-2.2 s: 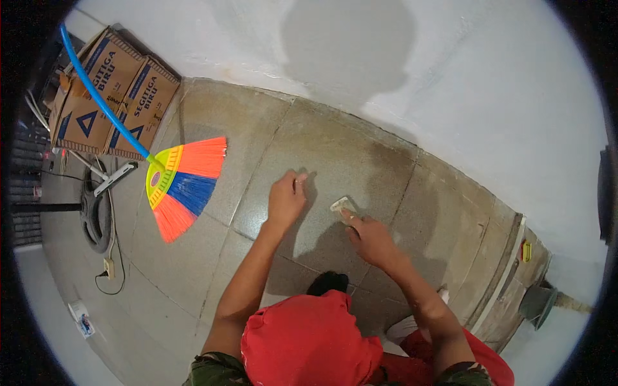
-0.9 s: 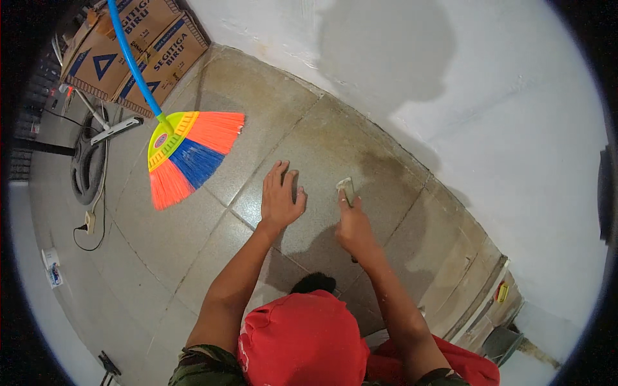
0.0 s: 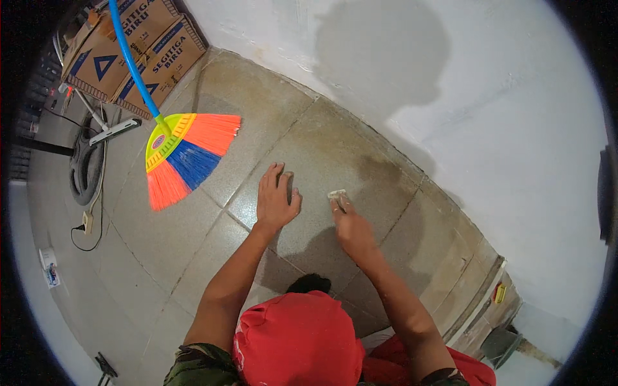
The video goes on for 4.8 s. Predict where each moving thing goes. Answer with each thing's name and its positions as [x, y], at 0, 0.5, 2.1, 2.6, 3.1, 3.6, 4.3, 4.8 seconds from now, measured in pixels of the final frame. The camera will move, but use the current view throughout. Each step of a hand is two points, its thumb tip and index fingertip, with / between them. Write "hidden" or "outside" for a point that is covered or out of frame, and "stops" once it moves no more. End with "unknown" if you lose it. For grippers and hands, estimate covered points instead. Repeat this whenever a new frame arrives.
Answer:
metal putty scraper with dark handle: [342, 204] [334, 199] [321, 175] [305, 149] [304, 146] [292, 154] [344, 195] [373, 231]
right hand: [340, 217]/[335, 195] [328, 208]/[330, 191] [319, 183]/[319, 176] [306, 157]/[303, 151] [304, 155]/[303, 152] [292, 164]/[293, 159] [345, 206]/[338, 184] [367, 244]/[369, 222]

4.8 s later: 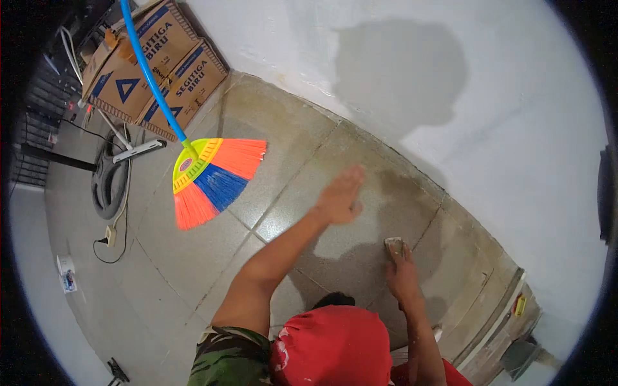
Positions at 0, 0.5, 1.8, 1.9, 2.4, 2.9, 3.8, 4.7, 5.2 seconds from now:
metal putty scraper with dark handle: [395, 250] [389, 248] [273, 179] [273, 182] [340, 217] [380, 261] [330, 242] stops
left hand: [360, 200]/[358, 169] [304, 212]/[306, 187] [291, 237]/[285, 219] [290, 238]/[284, 220] [282, 230]/[272, 208] [372, 256]/[372, 262] [296, 235]/[282, 213] stops
right hand: [390, 263]/[392, 241] [386, 261]/[387, 243] [273, 195]/[267, 176] [273, 198]/[268, 179] [345, 232]/[333, 212] [391, 282]/[381, 263] [332, 262]/[327, 240] stops

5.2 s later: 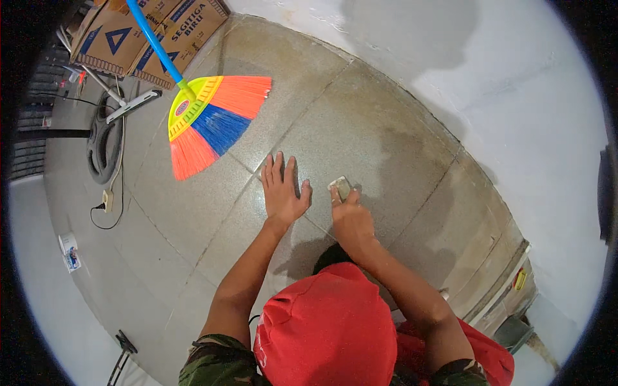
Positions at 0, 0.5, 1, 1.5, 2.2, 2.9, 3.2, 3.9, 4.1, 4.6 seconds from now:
metal putty scraper with dark handle: [343, 190] [359, 180] [373, 215] [395, 245] [396, 243] [404, 218] [401, 240] [434, 200] [416, 225] [416, 223]
left hand: [305, 180]/[291, 156] [305, 181]/[291, 157] [333, 215]/[343, 189] [394, 191]/[411, 173] [369, 226]/[386, 212] [362, 234]/[378, 220] [359, 235]/[376, 219] stops
right hand: [343, 210]/[339, 186] [359, 196]/[356, 172] [374, 238]/[374, 213] [390, 268]/[395, 243] [386, 259]/[397, 238] [396, 231]/[405, 210] [391, 251]/[402, 232] [422, 215]/[433, 198] [408, 232]/[419, 216] [408, 231]/[422, 214]

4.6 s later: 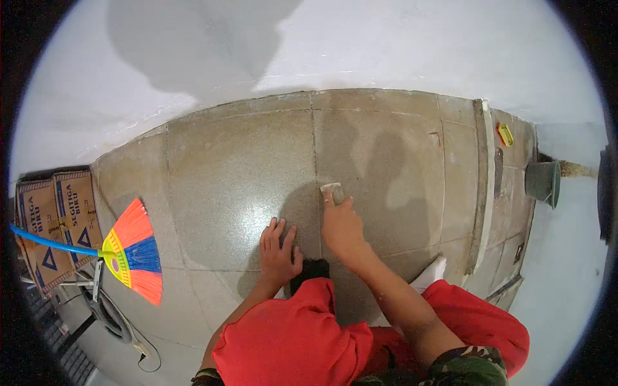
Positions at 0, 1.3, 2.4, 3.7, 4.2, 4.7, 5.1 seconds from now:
metal putty scraper with dark handle: [334, 195] [347, 181] [340, 183] [355, 219] [382, 194] [388, 181] [388, 184]
left hand: [295, 247]/[294, 226] [295, 246]/[294, 225] [296, 246]/[295, 226] [292, 247]/[291, 225] [318, 225]/[319, 203] [327, 210]/[329, 185] [327, 210]/[329, 186]
right hand: [331, 209]/[333, 182] [345, 198]/[344, 175] [337, 205]/[338, 181] [346, 228]/[354, 201] [377, 206]/[382, 183] [384, 199]/[387, 172] [384, 196]/[387, 170]

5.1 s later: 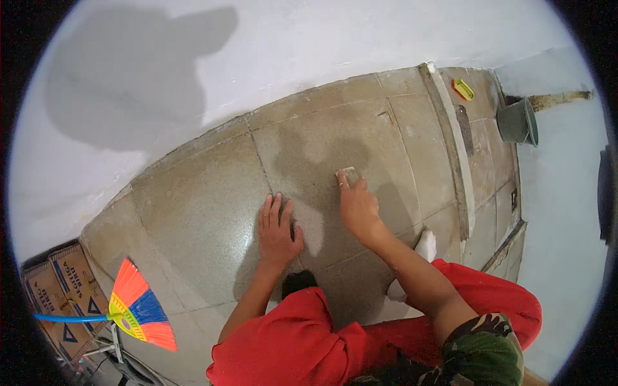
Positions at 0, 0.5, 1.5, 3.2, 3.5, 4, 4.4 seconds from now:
metal putty scraper with dark handle: [349, 179] [351, 171] [338, 178] [308, 138] [310, 122] [304, 123] [304, 127]
right hand: [348, 192]/[343, 165] [350, 190]/[345, 165] [339, 192]/[330, 169] [306, 152]/[301, 135] [306, 133]/[303, 118] [299, 133]/[299, 119] [300, 137]/[298, 119]

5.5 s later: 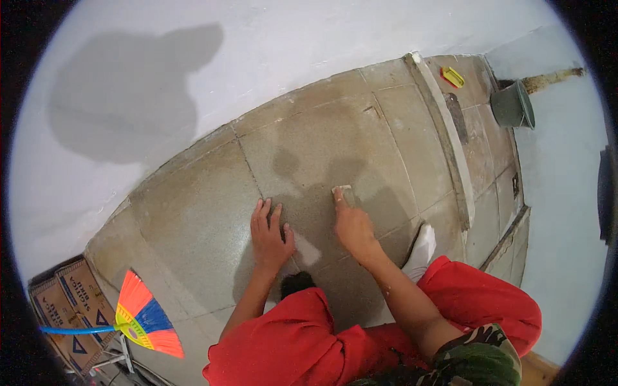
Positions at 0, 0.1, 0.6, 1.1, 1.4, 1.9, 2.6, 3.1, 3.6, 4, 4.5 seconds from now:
metal putty scraper with dark handle: [345, 197] [344, 187] [346, 191] [336, 178] [342, 197] [354, 189] [366, 172] [369, 175] [366, 185] [367, 202] [377, 184]
left hand: [284, 224]/[278, 203] [284, 223]/[278, 202] [284, 224]/[279, 202] [283, 222]/[278, 202] [318, 220]/[316, 197] [324, 219]/[326, 195] stops
right hand: [343, 211]/[340, 184] [342, 206]/[340, 180] [343, 207]/[341, 183] [336, 192]/[332, 165] [338, 212]/[340, 185] [348, 207]/[351, 181] [361, 187]/[362, 165] [366, 188]/[365, 166] [363, 197]/[363, 174] [364, 212]/[365, 189] [371, 200]/[373, 176]

